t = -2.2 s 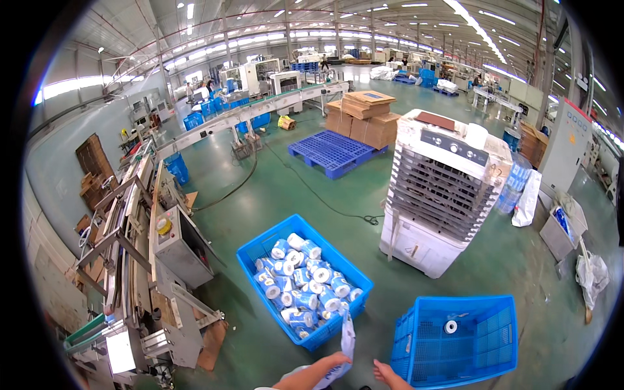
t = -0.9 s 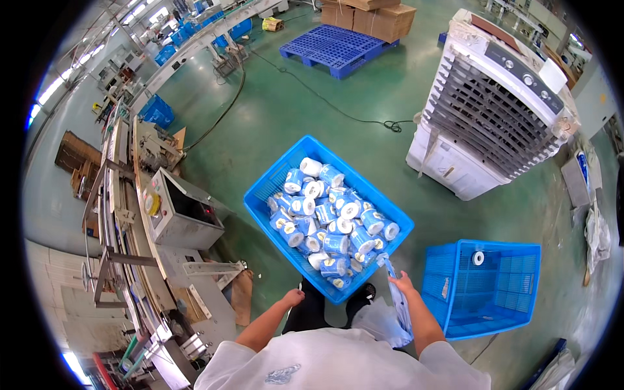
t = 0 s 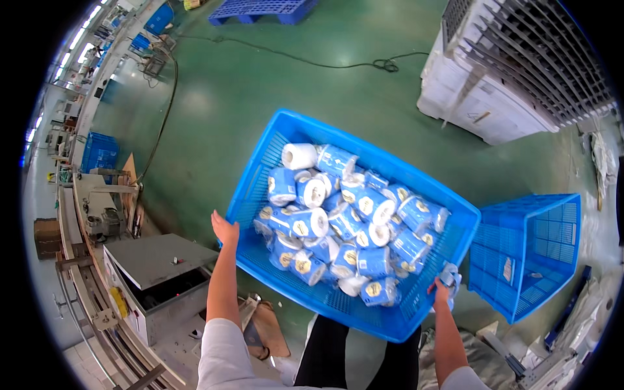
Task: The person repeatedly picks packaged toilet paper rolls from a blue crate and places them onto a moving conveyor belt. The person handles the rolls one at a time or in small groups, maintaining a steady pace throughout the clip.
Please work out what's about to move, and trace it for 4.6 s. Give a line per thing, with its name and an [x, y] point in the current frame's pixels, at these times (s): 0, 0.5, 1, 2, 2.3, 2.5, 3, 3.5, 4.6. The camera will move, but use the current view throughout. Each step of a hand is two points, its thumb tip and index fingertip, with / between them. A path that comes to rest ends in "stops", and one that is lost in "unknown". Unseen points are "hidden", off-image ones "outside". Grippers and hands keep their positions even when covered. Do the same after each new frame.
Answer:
blue plastic crate of toilet rolls: [351, 226] [347, 212] [360, 212] [374, 208] [407, 248] [422, 280] [506, 325] [566, 301] [573, 287]
blue and clear plastic bag: [449, 283] [464, 251] [473, 228] [490, 249] [522, 312] [508, 362] outside outside [553, 367]
left hand: [235, 221]/[216, 212] [254, 226]/[247, 227] [261, 218]/[259, 223] [249, 280]/[251, 282] [216, 297]/[219, 304] [226, 278]/[229, 280] [258, 254]/[260, 251] [580, 202]/[578, 198] [554, 349]/[563, 346]
right hand: [436, 278]/[436, 281] [442, 252]/[441, 258] [460, 240]/[460, 245] [480, 258]/[486, 248] [507, 328]/[511, 319] [500, 332]/[502, 328] outside [545, 377]/[542, 380] outside

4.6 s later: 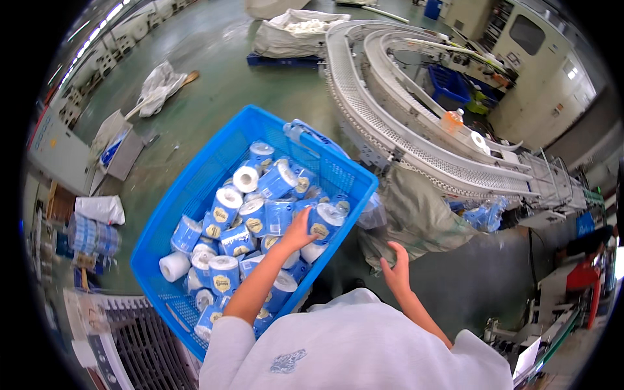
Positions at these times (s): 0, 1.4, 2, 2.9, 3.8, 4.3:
blue wrapped toilet roll: [325, 220] [415, 236] [457, 242] [566, 306] [578, 291] [578, 342]
blue wrapped toilet roll: [280, 217] [278, 218] [327, 189] [537, 266] [568, 268] [575, 281]
left hand: [316, 232]/[308, 209] [284, 210]/[263, 204] [294, 191]/[318, 180] [536, 252]/[531, 267] [569, 259]/[565, 270] [578, 273]/[572, 281]
right hand: [384, 260]/[391, 244] [426, 236]/[415, 229] [448, 255]/[435, 246] [535, 321]/[534, 314] [557, 304]/[555, 301] [557, 359]/[555, 361]

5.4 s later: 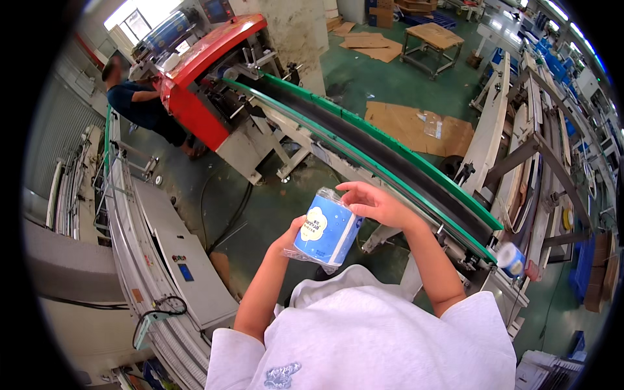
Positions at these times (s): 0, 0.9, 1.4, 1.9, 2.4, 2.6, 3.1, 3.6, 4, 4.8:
blue wrapped toilet roll: [327, 230] [369, 193] [407, 168] [476, 221] hidden hidden hidden hidden hidden hidden
left hand: [303, 215]/[325, 218] [361, 209]/[348, 183] [354, 235]/[343, 217] [358, 257]/[361, 254] [417, 351]/[415, 351] [428, 367]/[426, 366] outside outside outside unknown
right hand: [356, 208]/[346, 187] [397, 203]/[397, 196] [421, 166]/[420, 170] [482, 261]/[479, 264] [425, 371]/[422, 368] [432, 384]/[429, 381] outside outside outside outside

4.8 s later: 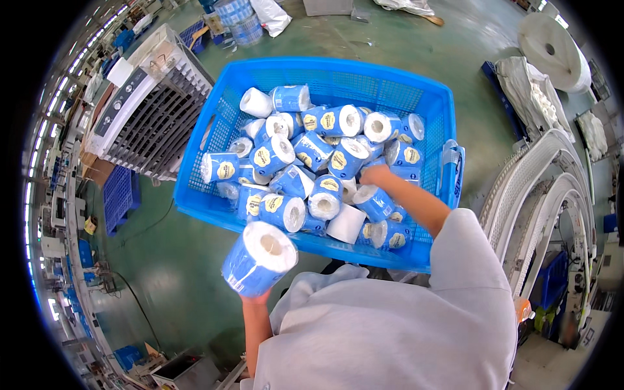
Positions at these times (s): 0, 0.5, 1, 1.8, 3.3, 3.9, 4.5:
blue wrapped toilet roll: [259, 259] [242, 263] [197, 303] outside outside outside hidden
blue wrapped toilet roll: hidden [367, 184] [367, 179] outside outside outside hidden
blue wrapped toilet roll: hidden hidden [369, 134] outside outside outside outside
left hand: [236, 266]/[251, 248] [237, 276]/[246, 260] [217, 299]/[221, 279] outside outside outside unknown
right hand: [361, 181]/[368, 179] [373, 170]/[366, 159] [375, 161]/[363, 152] outside outside outside outside

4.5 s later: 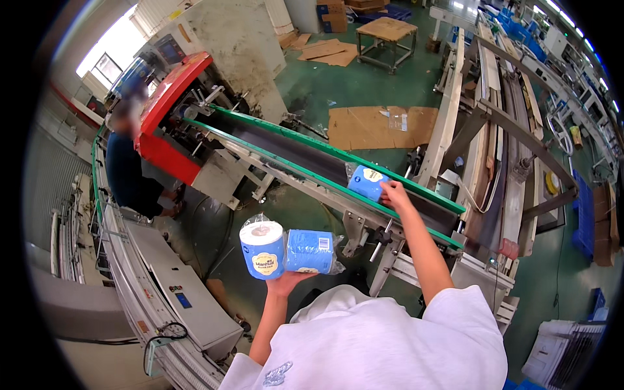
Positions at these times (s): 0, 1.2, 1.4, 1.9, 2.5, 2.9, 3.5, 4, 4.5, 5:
blue wrapped toilet roll: hidden [300, 186] [317, 184] [323, 185] [324, 169] [334, 164] [382, 188] hidden hidden hidden
blue wrapped toilet roll: hidden [392, 192] [455, 218] hidden hidden hidden hidden hidden hidden hidden
right hand: [380, 184]/[383, 185] [406, 188]/[414, 184] [327, 190]/[337, 180] [335, 194]/[342, 185] [326, 184]/[348, 182] [342, 180]/[339, 145] [389, 201]/[401, 172] [394, 363]/[411, 361] outside outside

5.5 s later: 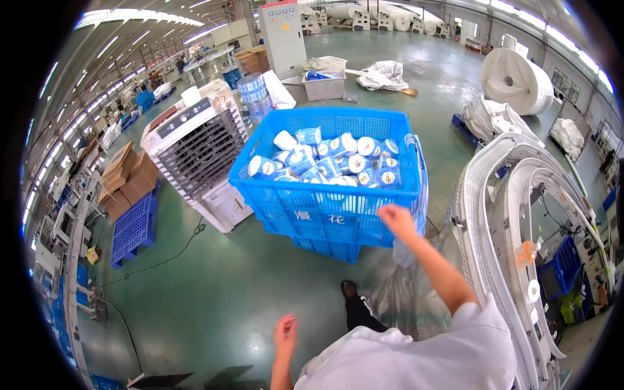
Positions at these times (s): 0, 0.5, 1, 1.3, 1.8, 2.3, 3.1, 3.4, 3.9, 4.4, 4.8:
blue wrapped toilet roll: hidden [377, 173] [337, 163] [327, 166] [316, 194] [315, 189] [314, 212] [308, 217] [315, 301] outside outside
blue wrapped toilet roll: [343, 145] [343, 145] [343, 145] [343, 145] [343, 145] [322, 142] [313, 186] [297, 190] [264, 279] outside outside
blue wrapped toilet roll: hidden hidden [394, 139] [394, 139] [394, 139] [394, 139] [366, 144] [370, 143] [297, 229] outside outside
left hand: [293, 325]/[294, 320] [283, 249]/[280, 247] [306, 166]/[317, 171] [314, 171]/[327, 175] [296, 181]/[309, 181] [297, 171]/[314, 172] [292, 186]/[303, 187] [288, 187]/[300, 185] [264, 282]/[273, 266] outside outside
right hand: [382, 214]/[381, 213] [363, 186]/[379, 175] [345, 156]/[341, 143] [325, 168]/[321, 146] [352, 151]/[358, 145] [332, 149]/[335, 137] [360, 145]/[366, 135] [376, 140]/[378, 139] [315, 225]/[304, 217] outside outside

